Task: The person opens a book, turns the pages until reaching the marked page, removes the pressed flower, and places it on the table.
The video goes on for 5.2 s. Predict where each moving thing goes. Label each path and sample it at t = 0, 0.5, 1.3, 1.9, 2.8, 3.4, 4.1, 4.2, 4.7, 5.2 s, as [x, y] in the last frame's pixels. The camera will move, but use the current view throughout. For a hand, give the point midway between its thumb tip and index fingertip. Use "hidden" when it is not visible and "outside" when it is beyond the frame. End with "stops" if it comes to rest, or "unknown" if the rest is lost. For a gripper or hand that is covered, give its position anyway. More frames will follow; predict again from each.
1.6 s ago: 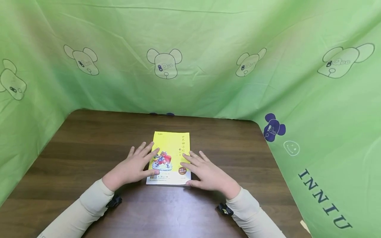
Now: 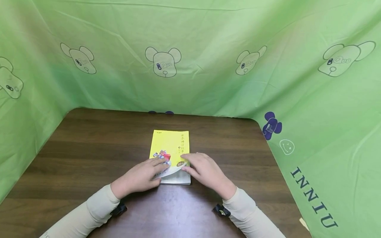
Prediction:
yellow paperback book: [170, 156] [168, 155] [158, 153] stops
left hand: [175, 172] [171, 155] [150, 153] [156, 159] [173, 175] [171, 159] [171, 161] [171, 163] [167, 169] [169, 170]
right hand: [191, 162] [190, 170] [191, 176] [201, 178] [196, 163] [199, 152] [193, 172] [194, 173] [196, 176] [198, 177]

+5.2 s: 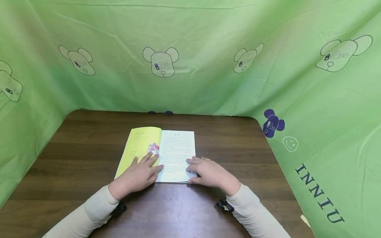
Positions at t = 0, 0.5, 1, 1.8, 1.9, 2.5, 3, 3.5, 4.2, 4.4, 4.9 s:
left hand: [169, 170] [172, 173] [174, 175] [168, 156] [168, 156] [170, 163] [168, 170] [171, 170] [174, 175] [174, 173] [171, 162]
right hand: [199, 177] [202, 176] [199, 164] [200, 160] [199, 164] [196, 175] [198, 176] [203, 179] [201, 166] [200, 163] [203, 152]

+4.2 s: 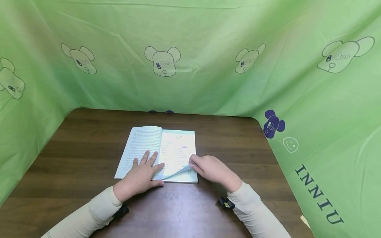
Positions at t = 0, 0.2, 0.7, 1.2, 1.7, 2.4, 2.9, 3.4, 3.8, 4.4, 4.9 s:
left hand: [174, 173] [174, 172] [172, 161] [169, 156] [172, 163] [167, 163] [173, 171] [172, 169] [169, 158] [168, 160] [169, 170]
right hand: [201, 165] [200, 162] [203, 152] [197, 169] [198, 174] [206, 179] [202, 167] [201, 160] [201, 154] [196, 171] [197, 172]

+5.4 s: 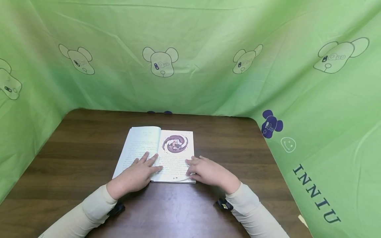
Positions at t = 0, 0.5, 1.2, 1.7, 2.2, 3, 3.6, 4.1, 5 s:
left hand: [166, 170] [171, 173] [171, 172] [169, 157] [171, 164] [165, 167] [168, 168] stops
right hand: [199, 177] [199, 168] [198, 158] [198, 153] [195, 173] [197, 174] [202, 178] [201, 168] [198, 157]

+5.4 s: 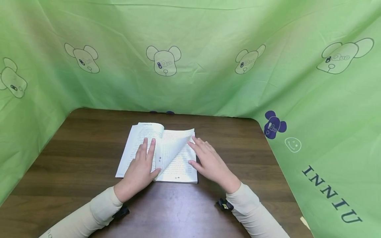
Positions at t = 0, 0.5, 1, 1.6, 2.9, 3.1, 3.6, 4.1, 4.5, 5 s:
left hand: [167, 155] [171, 163] [169, 167] [174, 172] [169, 155] [171, 157] [169, 167] [167, 169] [174, 172] [174, 173]

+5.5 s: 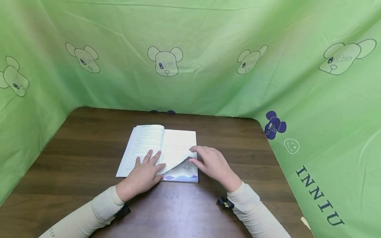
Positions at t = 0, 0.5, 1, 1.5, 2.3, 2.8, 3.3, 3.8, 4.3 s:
left hand: [175, 170] [170, 154] [172, 159] [173, 164] [175, 170] [176, 171] [174, 162] [169, 154] [170, 157]
right hand: [200, 155] [199, 154] [196, 168] [196, 173] [202, 175] [201, 164] [203, 150] [198, 155] [195, 168]

